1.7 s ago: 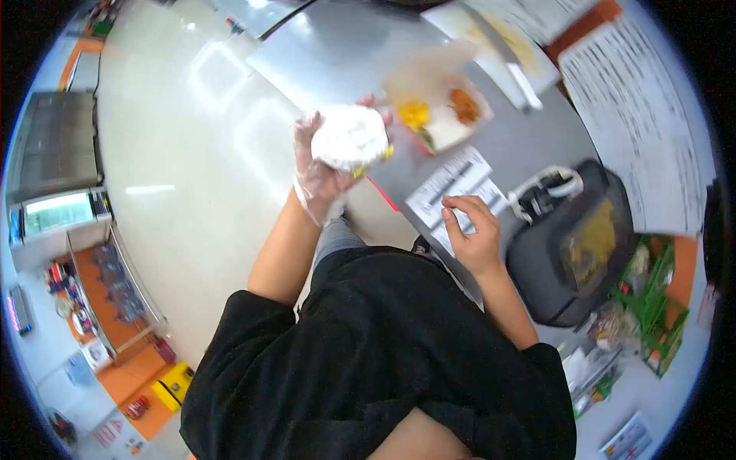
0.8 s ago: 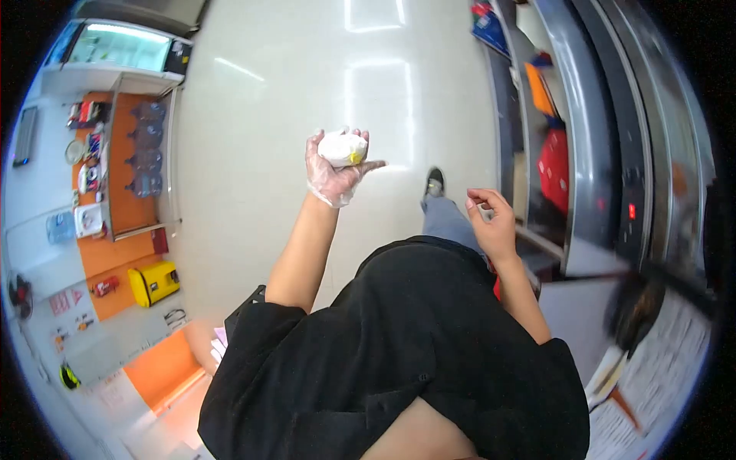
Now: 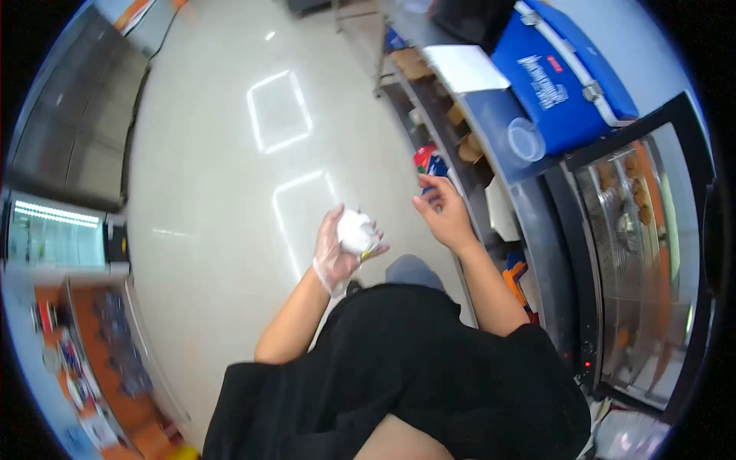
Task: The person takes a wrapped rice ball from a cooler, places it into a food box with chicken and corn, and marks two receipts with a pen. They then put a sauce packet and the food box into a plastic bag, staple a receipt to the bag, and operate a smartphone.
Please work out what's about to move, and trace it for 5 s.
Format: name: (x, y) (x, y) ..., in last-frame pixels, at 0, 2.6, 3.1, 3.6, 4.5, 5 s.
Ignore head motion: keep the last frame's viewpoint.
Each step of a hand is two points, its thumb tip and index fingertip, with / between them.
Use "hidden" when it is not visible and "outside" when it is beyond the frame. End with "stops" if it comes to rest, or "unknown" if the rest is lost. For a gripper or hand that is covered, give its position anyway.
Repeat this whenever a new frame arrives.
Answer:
plain white wrapped rice ball: (357, 232) (553, 98) (553, 98) (553, 98) hidden hidden
rice ball in red-printed wrapper: hidden (517, 96) hidden hidden (511, 276) (493, 450)
blue and white cooler lid: (584, 60) hidden hidden hidden (620, 122) (620, 122)

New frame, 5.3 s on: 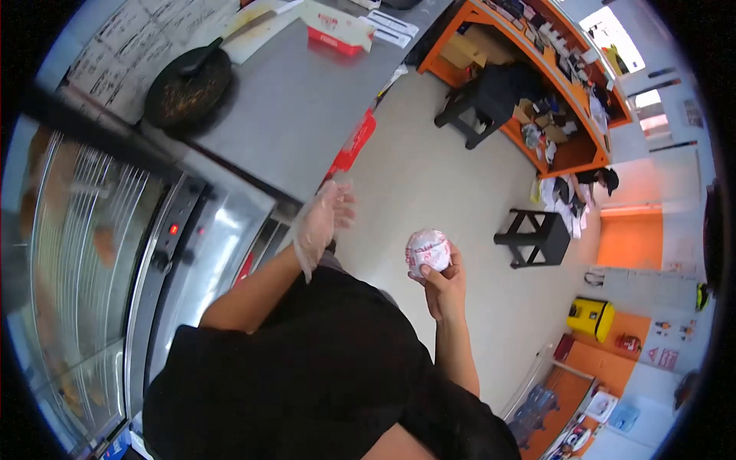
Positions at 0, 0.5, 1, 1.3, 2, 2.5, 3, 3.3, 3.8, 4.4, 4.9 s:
rice ball in red-printed wrapper: (428, 253) (467, 86) (345, 31) (330, 37) (325, 33) (337, 24) (325, 36) (328, 40) (333, 40) (334, 40) (334, 47)
red paper food box: (338, 31) (338, 31) (338, 31) (336, 36) (328, 41) (333, 37) (321, 53) (320, 56) (319, 58) (316, 61) (313, 69)
left hand: (329, 182)/(351, 185) (327, 44)/(317, 46) (348, 53)/(314, 48) (351, 65)/(324, 57) (335, 53)/(310, 38) (352, 31)/(325, 35) (336, 40)/(302, 46) (336, 48)/(306, 50) (335, 42)/(319, 54) (331, 37)/(314, 50) (335, 51)/(314, 58)
right hand: (424, 266)/(437, 239) (467, 89)/(469, 78) (357, 37)/(340, 30) (343, 40)/(332, 38) (343, 38)/(332, 30) (348, 19)/(342, 12) (335, 31)/(324, 26) stops

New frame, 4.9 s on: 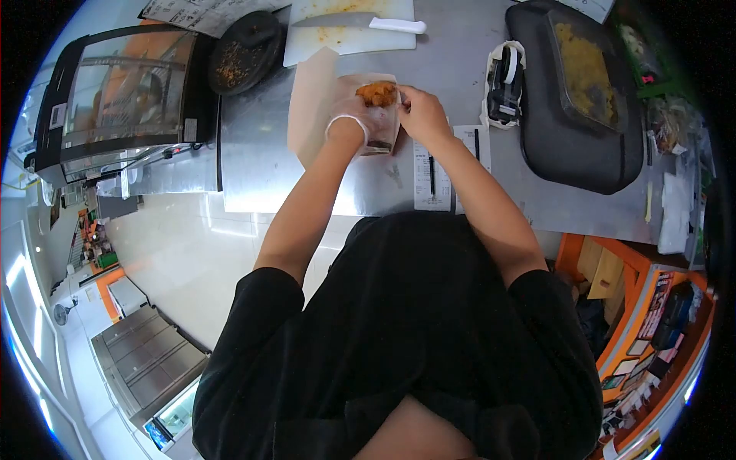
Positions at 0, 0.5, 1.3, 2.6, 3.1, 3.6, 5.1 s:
black pen: (477, 146) (477, 146) (477, 146) (477, 146) (475, 160) (484, 179) (498, 184)
white paper receipt: (474, 163) (474, 163) (474, 163) (474, 163) (474, 163) (474, 163) (469, 178)
left hand: (384, 124)/(364, 109) (366, 112)/(354, 103) (328, 91)/(320, 78) (402, 214)/(395, 222) (466, 245)/(449, 241) (456, 251)/(442, 241) (456, 253)/(446, 243)
right hand: (399, 107)/(398, 90) (399, 105)/(398, 88) (382, 124)/(395, 84) (494, 175)/(501, 173) (466, 173)/(481, 176) (480, 173)/(484, 173) (470, 181)/(476, 178)

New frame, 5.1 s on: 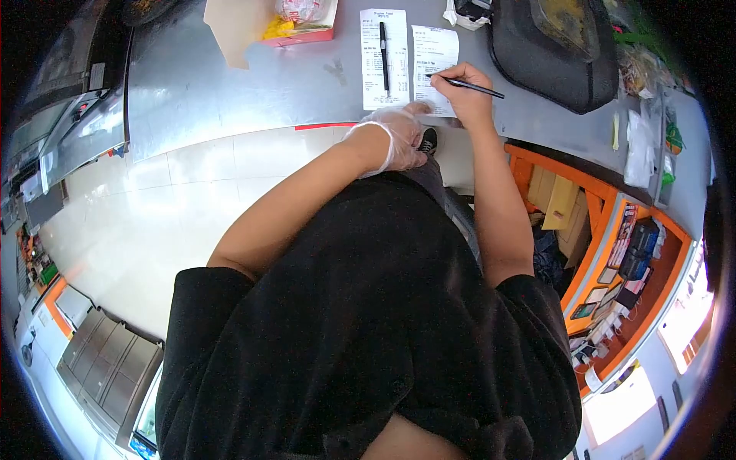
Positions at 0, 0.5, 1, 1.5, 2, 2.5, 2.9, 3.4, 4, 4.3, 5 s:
black pen: (466, 85) (481, 83) (483, 85) stops
left hand: (422, 161)/(407, 151) (425, 116)/(414, 111) (420, 89)/(419, 67) (421, 92)/(418, 68) (424, 92)/(419, 68) (423, 92)/(419, 69) (414, 81)/(420, 66) (423, 91)/(421, 65) (419, 89)/(420, 66) (414, 81)/(422, 65) (422, 90)/(422, 63)
right hand: (432, 80)/(439, 78) (448, 77)/(453, 75) (451, 78)/(458, 79) (448, 82)/(458, 83) (449, 85)/(459, 85) (449, 83)/(458, 83) (450, 83)/(460, 85) (451, 83)/(460, 84) (453, 83)/(463, 85) (453, 82)/(463, 83) (447, 87)/(457, 88)

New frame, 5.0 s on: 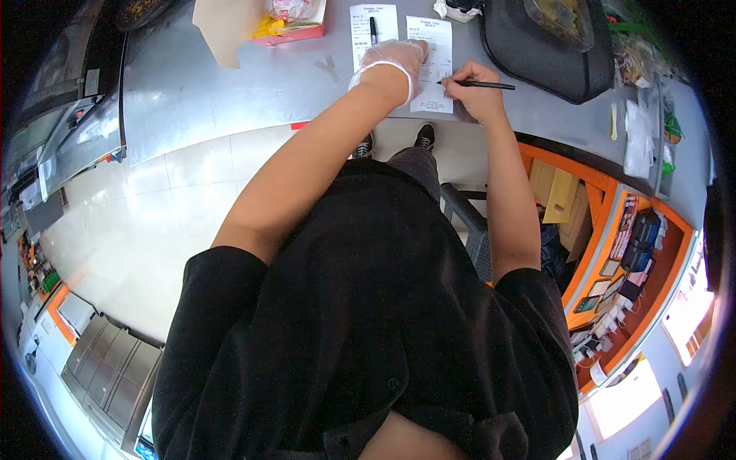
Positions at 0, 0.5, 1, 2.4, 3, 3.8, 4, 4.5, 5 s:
black pen: (476, 84) (478, 71) (483, 77) (436, 62) (454, 55) hidden hidden hidden hidden
left hand: (417, 86)/(416, 59) (412, 76)/(416, 54) (419, 86)/(417, 58) (420, 86)/(416, 54) (435, 72)/(426, 34) (651, 77)/(646, 64) (657, 70)/(655, 64) (644, 60)/(642, 55) (642, 52)/(640, 46)
right hand: (443, 82)/(452, 83) (443, 62)/(454, 66) (452, 68)/(460, 68) (433, 80)/(447, 65) (467, 49)/(479, 51) (620, 107)/(621, 106) (617, 116)/(617, 115) stops

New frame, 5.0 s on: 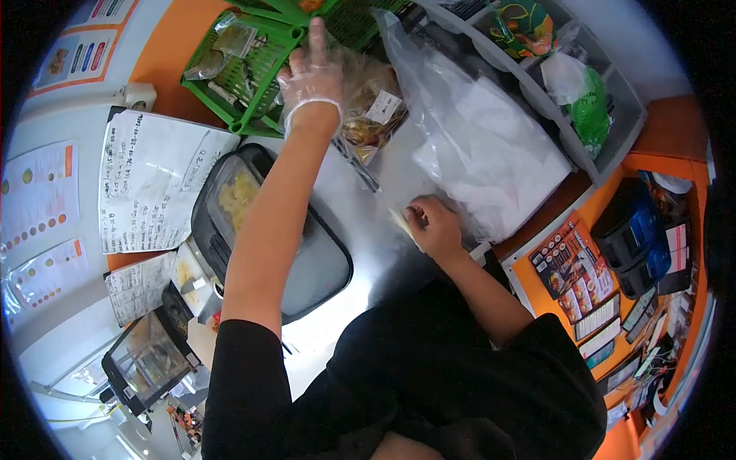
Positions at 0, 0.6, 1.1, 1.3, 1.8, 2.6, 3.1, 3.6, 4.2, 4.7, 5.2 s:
clear bag of sauce packets: (343, 69) (310, 78) (289, 84) (303, 69) (334, 65) (345, 66) (347, 71) (322, 77) (329, 70) (348, 77) (343, 81)
brown sauce packet: hidden hidden hidden hidden hidden hidden (332, 74) (308, 156) (339, 184) stops
left hand: (335, 73)/(329, 66) (265, 85)/(268, 79) (238, 102)/(243, 99) (264, 78)/(263, 71) (316, 65)/(312, 54) (341, 67)/(323, 46) (345, 66)/(325, 53) (303, 157)/(297, 142) (372, 97)/(353, 76) (348, 60)/(358, 66) (360, 82)/(358, 74)

